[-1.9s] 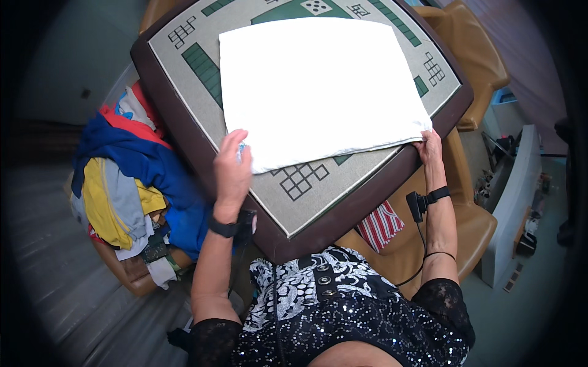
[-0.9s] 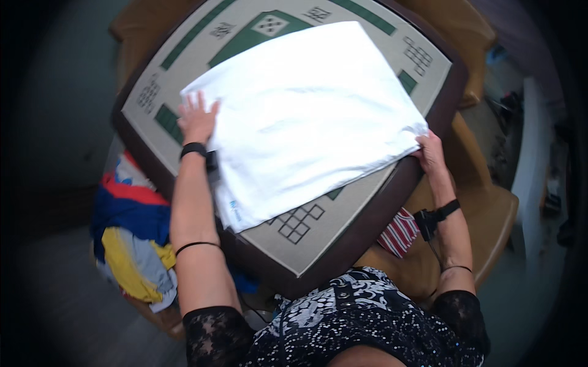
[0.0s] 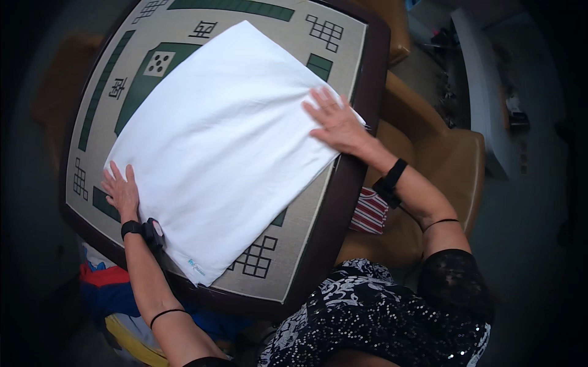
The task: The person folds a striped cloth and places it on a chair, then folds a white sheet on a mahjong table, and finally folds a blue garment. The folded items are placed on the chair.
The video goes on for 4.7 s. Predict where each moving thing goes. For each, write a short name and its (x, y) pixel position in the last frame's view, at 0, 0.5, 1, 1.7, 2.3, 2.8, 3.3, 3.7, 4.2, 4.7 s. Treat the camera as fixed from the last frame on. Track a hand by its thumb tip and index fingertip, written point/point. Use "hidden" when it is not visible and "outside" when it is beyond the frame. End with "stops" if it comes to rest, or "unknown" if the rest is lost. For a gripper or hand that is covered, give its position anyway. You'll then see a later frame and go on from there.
white sheet: (230, 147) (229, 146) (216, 153) (221, 148) (215, 148) (215, 150) (221, 150) (219, 147) stops
right hand: (311, 131)/(306, 102) (196, 125)/(184, 102) (231, 46)/(234, 25) (252, 32)/(256, 29) (234, 41)/(233, 29) (231, 46)/(230, 37) (257, 27)/(267, 27) (258, 39)/(265, 41) (241, 48)/(239, 34) (264, 19)/(269, 0)

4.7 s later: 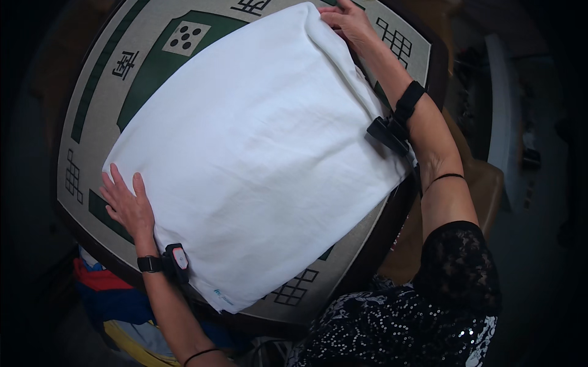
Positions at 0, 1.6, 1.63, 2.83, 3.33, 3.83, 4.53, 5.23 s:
white sheet: (257, 158) (264, 158) (263, 159) (258, 197) (259, 164) (259, 215) (251, 215) (250, 238)
left hand: (138, 172)/(113, 161) (135, 170)/(112, 161) (136, 169)/(112, 160) (143, 161)/(113, 151) (151, 252)/(143, 234) (206, 279)/(208, 279) (216, 282)/(215, 279) (226, 293)/(228, 293)
right hand: (329, 16)/outside (359, 78)/(359, 65) (361, 77)/(362, 62) (371, 161)/(366, 138) (370, 148)/(365, 126) (264, 294)/(245, 299) (244, 295)/(244, 291) (240, 301)/(238, 302)

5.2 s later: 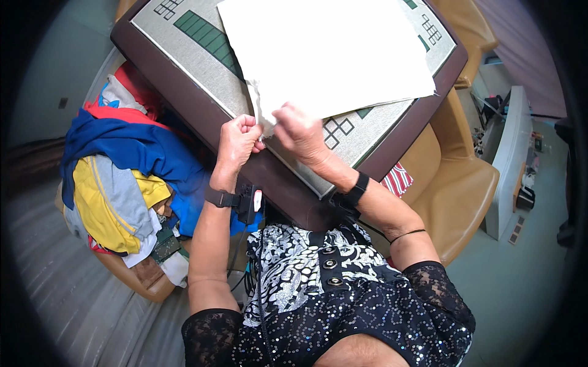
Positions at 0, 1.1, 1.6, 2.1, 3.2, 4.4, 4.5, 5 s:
left hand: (260, 124)/(260, 127) (254, 107)/(260, 118) (257, 88)/(257, 90) (258, 85)/(261, 78) (232, 14)/(233, 22) (201, 10)/(204, 8) (193, 12)/(196, 9) (266, 97)/(266, 67)
right hand: (277, 124)/(278, 118) (267, 131)/(276, 131) (266, 132)/(276, 132) (268, 133)/(276, 132) (267, 141)/(277, 140) (265, 145)/(274, 144) (265, 145)/(274, 144) (263, 141)/(273, 139)

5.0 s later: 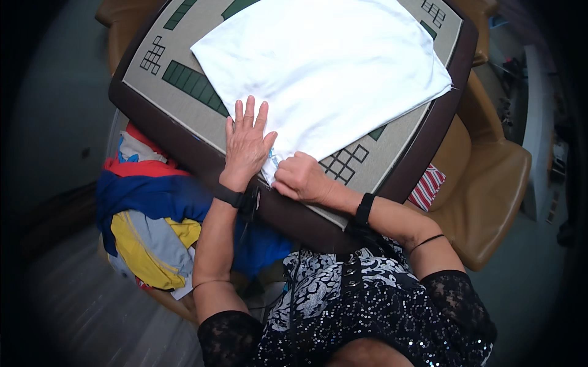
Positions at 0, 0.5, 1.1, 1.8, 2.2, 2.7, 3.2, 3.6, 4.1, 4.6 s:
white sheet: (320, 73) (330, 74) (335, 76) (335, 67) (340, 72) (337, 74) (340, 75) (342, 75) (334, 80) (367, 124)
left hand: (273, 134)/(265, 104) (265, 151)/(256, 123) (263, 155)/(248, 130) (259, 157)/(253, 169) (248, 161)/(247, 170) (250, 170)/(250, 179) (249, 175)/(251, 182) (251, 177)/(252, 182) (256, 178)/(257, 183) (263, 233)/(267, 222)
right hand: (278, 183)/(287, 179) (298, 134)/(292, 112) (417, 90)/(420, 74) (427, 78)/(436, 79) (433, 77)/(433, 77) (436, 77)/(433, 80) (443, 80)/(439, 84) (441, 84)/(440, 86) (439, 94)/(437, 90) (480, 122)/(467, 105)

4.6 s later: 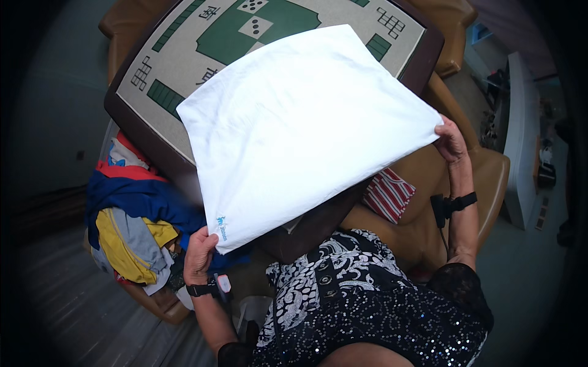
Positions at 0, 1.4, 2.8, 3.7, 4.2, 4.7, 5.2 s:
white sheet: (306, 133) (275, 86) (272, 98) (277, 100) (288, 96) stops
left hand: (215, 232)/(221, 224) (220, 143)/(211, 125) (201, 164)/(198, 166) (197, 143)/(179, 122) (216, 133)/(204, 106) stops
right hand: (436, 125)/(422, 111) (299, 73)/(292, 58) (331, 107)/(324, 95) (340, 60)/(339, 40) (335, 55)/(338, 37) (312, 95)/(312, 70) (374, 69)/(380, 52)

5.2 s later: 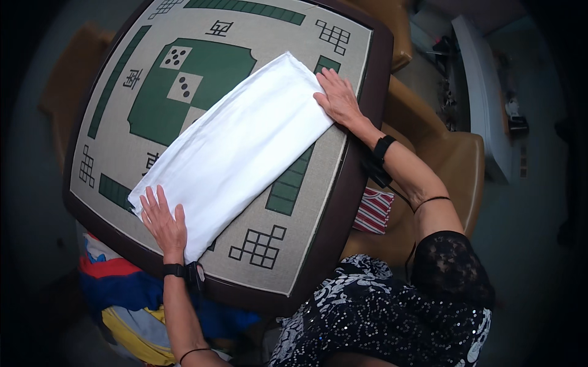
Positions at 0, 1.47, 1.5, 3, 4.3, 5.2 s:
white sheet: (234, 154) (229, 155) (231, 154) (162, 223) (197, 191) (192, 192)
left hand: (176, 208)/(158, 187) (261, 166)/(240, 145) (269, 166)/(248, 145) (132, 222)/(162, 199) (165, 208)/(167, 199) (156, 204)/(158, 200)
right hand: (316, 96)/(318, 74) (316, 90)/(317, 86) (317, 90)/(319, 86) (167, 229)/(160, 196) (263, 170)/(248, 158) (260, 181)/(244, 166)

